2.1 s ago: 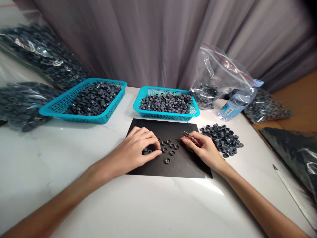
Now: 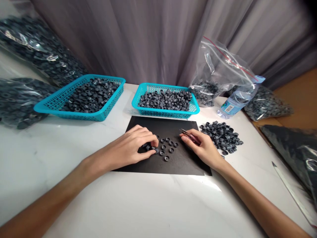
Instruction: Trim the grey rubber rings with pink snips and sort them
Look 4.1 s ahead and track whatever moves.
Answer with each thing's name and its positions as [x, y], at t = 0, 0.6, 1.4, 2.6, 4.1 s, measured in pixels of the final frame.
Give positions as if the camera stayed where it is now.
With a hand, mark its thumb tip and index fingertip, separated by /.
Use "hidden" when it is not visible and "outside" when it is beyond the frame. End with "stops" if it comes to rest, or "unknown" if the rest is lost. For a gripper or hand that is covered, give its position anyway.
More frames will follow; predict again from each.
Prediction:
left hand: [155, 151]/[156, 150] [155, 149]/[156, 150] [158, 152]/[161, 149] [156, 153]/[164, 155] [152, 144]/[151, 143]
right hand: [182, 137]/[181, 138] [183, 137]/[182, 139] [182, 137]/[182, 140] [183, 138]/[184, 142] [182, 138]/[186, 145]

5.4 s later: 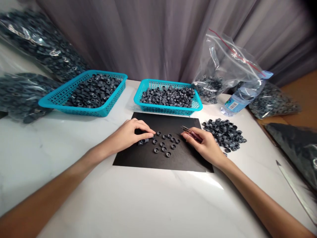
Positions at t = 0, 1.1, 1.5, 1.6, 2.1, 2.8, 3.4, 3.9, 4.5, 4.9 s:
pink snips: [192, 134] [192, 134] [190, 139] [186, 143] [188, 140] [188, 140] [229, 122] [207, 130] [181, 166] [179, 160]
grey rubber ring: [156, 150] [157, 150] [165, 150] [169, 148] [172, 144] [173, 142] hidden hidden hidden hidden
grey rubber ring: hidden hidden hidden hidden hidden hidden [151, 148] [153, 151] [161, 157] [169, 150]
left hand: [154, 135]/[156, 134] [158, 151]/[159, 151] [162, 152]/[166, 150] [164, 150]/[168, 147] [172, 149]/[172, 142] [173, 148]/[174, 136] [156, 150]/[148, 146] [150, 152]/[146, 155] [157, 157]/[155, 157] [166, 159]/[165, 158]
right hand: [184, 135]/[186, 141] [184, 135]/[187, 141] [179, 142]/[177, 144] [174, 148]/[173, 147] [176, 146]/[175, 144] [176, 146]/[175, 146] [227, 120]/[228, 122] [203, 129]/[201, 130] [169, 161]/[165, 157] [168, 159]/[170, 162]

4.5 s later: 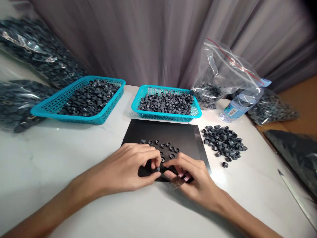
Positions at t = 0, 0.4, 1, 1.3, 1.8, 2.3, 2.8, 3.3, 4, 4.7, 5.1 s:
pink snips: [182, 180] [180, 172] [194, 151] [197, 148] [200, 144] [190, 156] [189, 157] [191, 157] [199, 146] [197, 154] [194, 149]
grey rubber ring: [161, 169] [169, 161] [178, 151] [182, 147] stops
grey rubber ring: hidden hidden [152, 165] [153, 167] [162, 163] [172, 159] [172, 157] [171, 156] [177, 157] [182, 158] [181, 159]
left hand: [156, 170]/[154, 170] [166, 172]/[165, 170] [157, 165]/[148, 165] [155, 167]/[153, 169] [158, 166]/[161, 167] [168, 161]/[175, 157] [170, 160]/[174, 155] [168, 159]/[173, 151] [168, 157]/[172, 151] [166, 154]/[169, 152] [158, 147]/[160, 145]
right hand: [169, 174]/[164, 169] [168, 171]/[170, 174] [182, 153]/[184, 154] [185, 148]/[186, 146] [189, 143]/[187, 145] [176, 159]/[175, 159] [176, 158]/[176, 160] [175, 159]/[175, 157] [189, 148]/[189, 148] [185, 156]/[184, 155] [186, 152]/[185, 153]

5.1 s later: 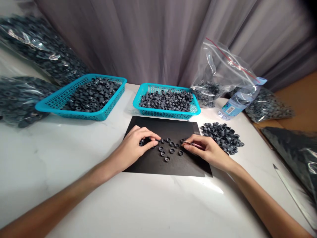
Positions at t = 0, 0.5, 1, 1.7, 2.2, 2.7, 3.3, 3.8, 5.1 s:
pink snips: [193, 144] [193, 144] [193, 144] [194, 145] [198, 140] [184, 152] [182, 150] [186, 148] [196, 150]
grey rubber ring: hidden hidden hidden [143, 134] [147, 129] [170, 147] [179, 146] [171, 146] [180, 146]
left hand: [158, 142]/[160, 140] [159, 144]/[162, 140] [150, 135]/[151, 132] [147, 135]/[148, 134] [150, 127]/[151, 129] [169, 145]/[171, 145] [171, 144]/[170, 146] [169, 141]/[167, 148] [169, 142]/[165, 151]
right hand: [185, 146]/[184, 148] [185, 147]/[184, 149] [184, 146]/[184, 149] [184, 146]/[184, 150] [186, 142]/[186, 145] [173, 151]/[169, 146] [171, 150]/[173, 147] [174, 149]/[176, 146] [184, 149]/[181, 144]

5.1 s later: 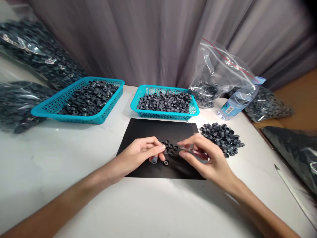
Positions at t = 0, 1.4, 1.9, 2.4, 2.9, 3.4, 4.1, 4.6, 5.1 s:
pink snips: [195, 153] [211, 136] [198, 139] [198, 140] [199, 147] [187, 157] [194, 153] [191, 151] [191, 150]
grey rubber ring: hidden hidden hidden hidden [168, 147] [173, 155] [176, 149] stops
left hand: [168, 146]/[164, 155] [159, 142]/[159, 137] [161, 142]/[162, 142] [159, 145]/[164, 141] [166, 151]/[170, 148] [171, 160]/[175, 153] [174, 153]/[174, 149] stops
right hand: [184, 152]/[180, 147] [200, 137]/[200, 140] [189, 138]/[188, 139] [192, 141]/[191, 142] [188, 147]/[188, 148] [177, 156]/[178, 156] [183, 151]/[182, 151] [180, 153]/[180, 150] [181, 151]/[180, 153]

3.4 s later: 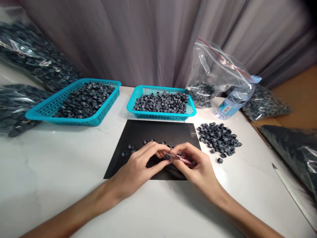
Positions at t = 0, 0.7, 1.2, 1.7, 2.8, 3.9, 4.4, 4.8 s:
pink snips: [182, 159] [189, 155] [186, 153] [186, 152] [232, 125] [204, 146] [203, 144] [204, 142]
left hand: [166, 162]/[170, 155] [169, 155]/[169, 151] [169, 155]/[170, 152] [169, 154]/[169, 152] [141, 162]/[138, 150] [152, 161]/[149, 160] [136, 147]/[131, 147] [129, 160]/[128, 152]
right hand: [173, 158]/[173, 158] [177, 154]/[178, 153] [175, 155]/[175, 152] [175, 154]/[175, 155] [223, 124]/[222, 123] [201, 148]/[193, 149] [205, 144]/[197, 142] [206, 142]/[199, 140]

